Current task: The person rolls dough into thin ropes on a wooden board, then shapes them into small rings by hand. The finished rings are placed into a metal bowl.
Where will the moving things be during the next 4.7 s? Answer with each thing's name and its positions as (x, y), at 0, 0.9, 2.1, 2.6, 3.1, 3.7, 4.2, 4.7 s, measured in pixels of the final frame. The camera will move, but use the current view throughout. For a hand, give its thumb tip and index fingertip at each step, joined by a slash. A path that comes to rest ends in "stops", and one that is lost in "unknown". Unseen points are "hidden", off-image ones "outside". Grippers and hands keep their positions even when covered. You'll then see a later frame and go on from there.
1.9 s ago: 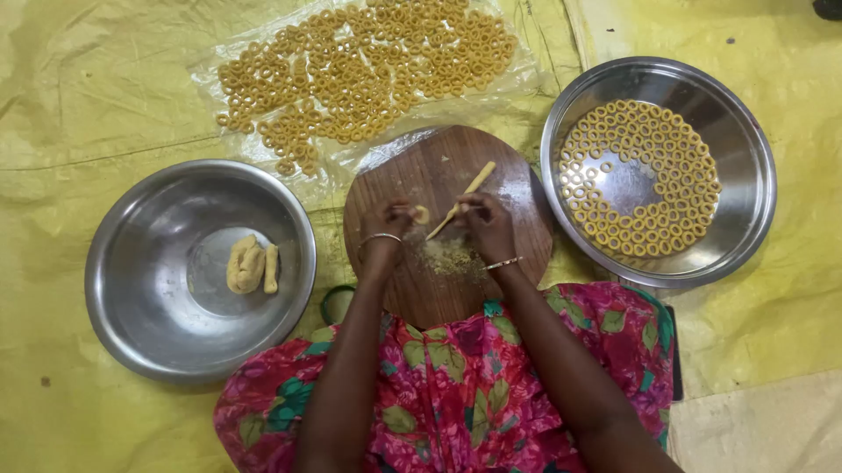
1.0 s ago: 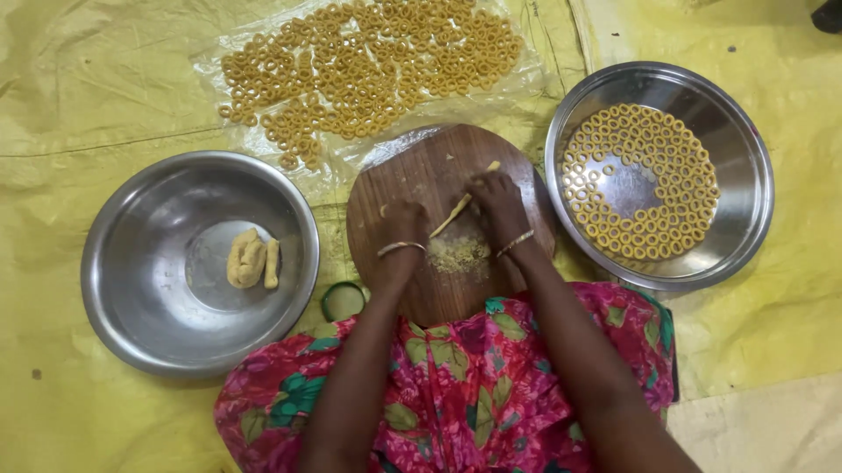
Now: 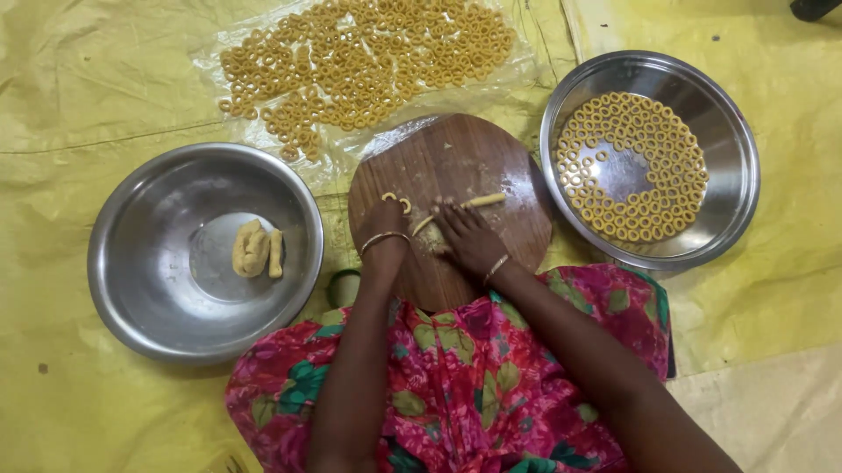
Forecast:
left hand: (404, 220)/(401, 217) (403, 202)/(400, 205) stops
right hand: (436, 253)/(437, 209) (440, 255)/(442, 216) (442, 232)/(446, 193) (438, 221)/(447, 181) (444, 215)/(451, 174) (456, 227)/(455, 189) (467, 238)/(469, 197) (477, 249)/(479, 209)

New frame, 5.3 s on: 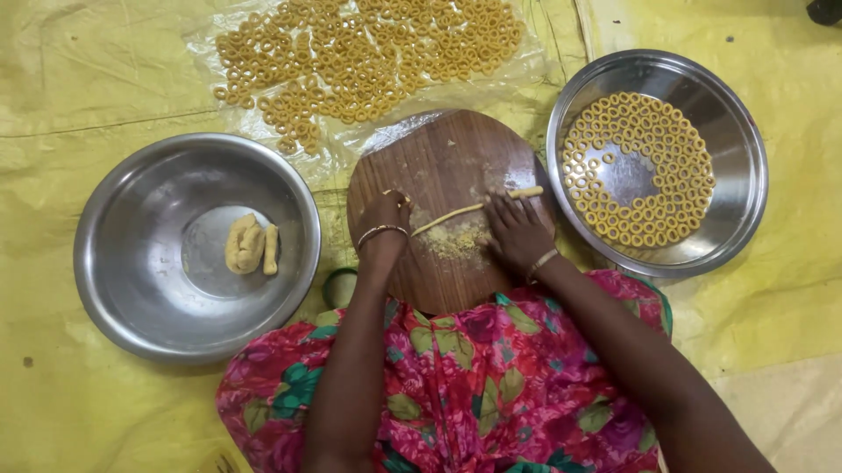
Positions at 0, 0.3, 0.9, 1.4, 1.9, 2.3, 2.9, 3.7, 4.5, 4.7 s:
dough rope: (476, 206) (471, 191) (490, 202) (465, 190) (457, 186) (456, 183) (466, 183) (472, 180) (471, 176) (477, 170)
small dough ring: hidden hidden hidden hidden hidden hidden (436, 213) (437, 211) (418, 201) (430, 206)
left hand: (409, 204)/(405, 204) (407, 204)/(404, 204) (431, 221)/(432, 216) (427, 218)/(424, 213) (420, 206)/(422, 210) (425, 212)/(420, 211) (429, 205)/(428, 200) (438, 211)/(437, 205) (416, 192)/(413, 188) (426, 197)/(423, 195)
right hand: (485, 240)/(489, 201) (469, 209)/(481, 170) (520, 198)/(519, 192) (510, 169)/(497, 155) (444, 231)/(443, 222) (443, 238)/(438, 229) (451, 212)/(451, 205) (453, 215)/(446, 199) (450, 221)/(443, 208) (443, 210)/(445, 198)

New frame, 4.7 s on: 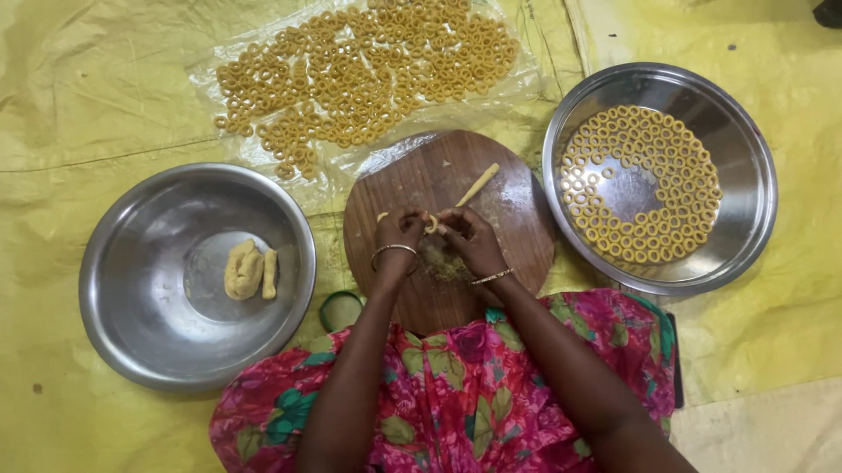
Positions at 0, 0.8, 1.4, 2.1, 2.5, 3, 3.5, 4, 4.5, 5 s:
dough rope: (474, 188) (473, 187) (475, 189) (471, 193) (470, 188) (472, 184) (478, 189) (475, 189) (466, 205) (463, 208)
small dough ring: (430, 225) (440, 228) (442, 228) (417, 206) stops
small dough ring: hidden hidden hidden hidden hidden hidden (461, 217) (454, 218) (440, 224) (425, 231)
left hand: (425, 216)/(423, 214) (436, 225)/(433, 217) (436, 223)/(436, 210) (404, 213)/(404, 199) (429, 213)/(441, 220) (447, 207)/(446, 204) (452, 206)/(453, 206) (454, 210)/(451, 206) (429, 227)/(421, 218) (419, 222)/(418, 217)
right hand: (442, 229)/(443, 217) (449, 222)/(445, 216) (453, 224)/(448, 217) (435, 244)/(427, 234) (449, 226)/(450, 213) (476, 211)/(474, 208) (467, 213)/(469, 206) (474, 208)/(467, 195) (451, 232)/(445, 219) (443, 230)/(442, 219)

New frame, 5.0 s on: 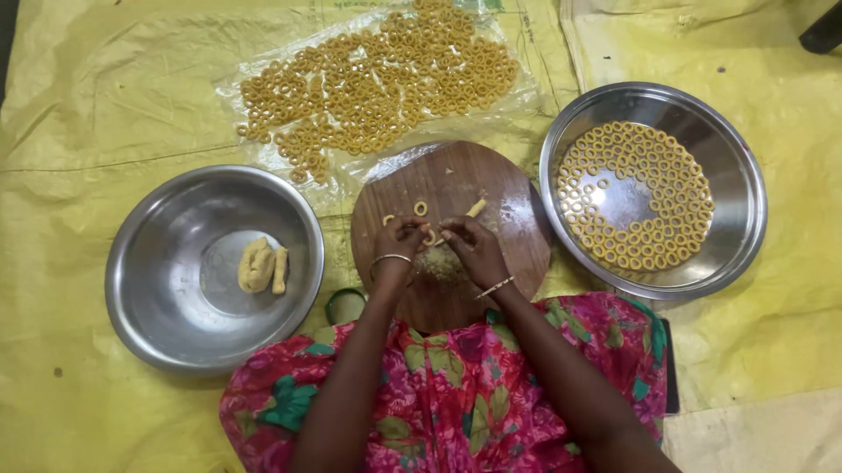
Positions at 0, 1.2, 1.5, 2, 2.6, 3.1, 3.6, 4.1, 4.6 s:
dough rope: (467, 217) (473, 210) (477, 210) (474, 215) (472, 215) (464, 227) (462, 225) (462, 225) (451, 245)
small dough ring: (430, 238) (447, 242) (449, 240) (443, 233) (441, 232) (412, 222) (393, 205) stops
left hand: (424, 229)/(423, 225) (432, 229)/(436, 219) (443, 240)/(442, 223) (431, 230)/(429, 219) (433, 231)/(430, 217) (402, 229)/(402, 214) (382, 204)/(382, 196) (387, 209)/(383, 187) (381, 226)/(380, 212)
right hand: (447, 237)/(446, 227) (452, 233)/(451, 221) (452, 232)/(451, 221) (454, 233)/(451, 225) (455, 234)/(453, 227) (466, 225)/(463, 213) (474, 226)/(468, 218) (464, 237)/(457, 221) (453, 253)/(454, 241)

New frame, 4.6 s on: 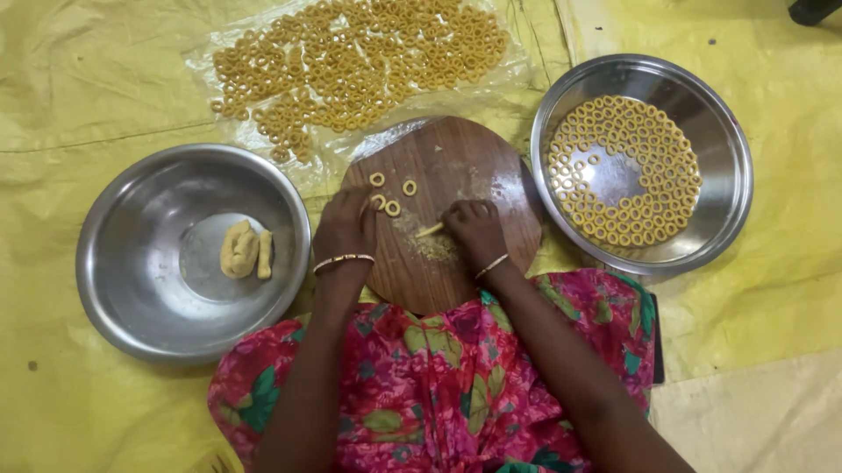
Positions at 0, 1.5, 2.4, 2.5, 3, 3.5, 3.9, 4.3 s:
dough rope: (441, 225) (444, 210) (452, 220) (453, 222) (450, 204) (449, 199) (453, 208) (458, 212)
left hand: (373, 206)/(370, 191) (383, 209)/(380, 198) (386, 209)/(381, 204) (384, 209)/(380, 203) (385, 210)/(381, 201) (386, 212)/(382, 208) stops
right hand: (443, 233)/(444, 220) (427, 245)/(428, 206) (446, 255)/(443, 216) (475, 233)/(471, 214) (430, 232)/(441, 191) (429, 220)/(440, 179) (448, 241)/(450, 199) (453, 245)/(455, 204)

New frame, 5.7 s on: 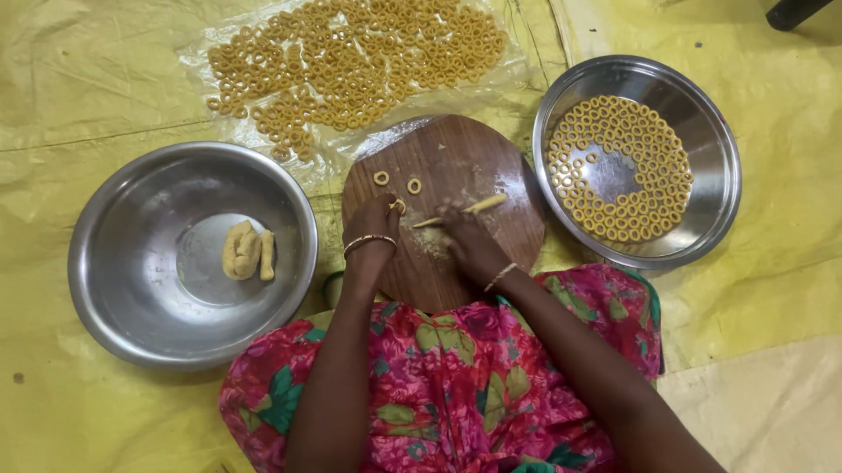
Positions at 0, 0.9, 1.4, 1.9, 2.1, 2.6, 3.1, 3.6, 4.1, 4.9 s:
dough rope: (460, 212) (466, 221) (463, 210) (463, 203) (468, 217) (468, 213) (465, 196) (461, 194) (465, 199) (465, 210)
right hand: (447, 243)/(441, 210) (483, 245)/(478, 213) (464, 241)/(471, 202) (459, 229)/(472, 188) (474, 252)/(480, 212) (493, 231)/(482, 221) (471, 220)/(480, 183) (469, 204)/(484, 171) (480, 210)/(489, 177) (507, 211)/(499, 194)

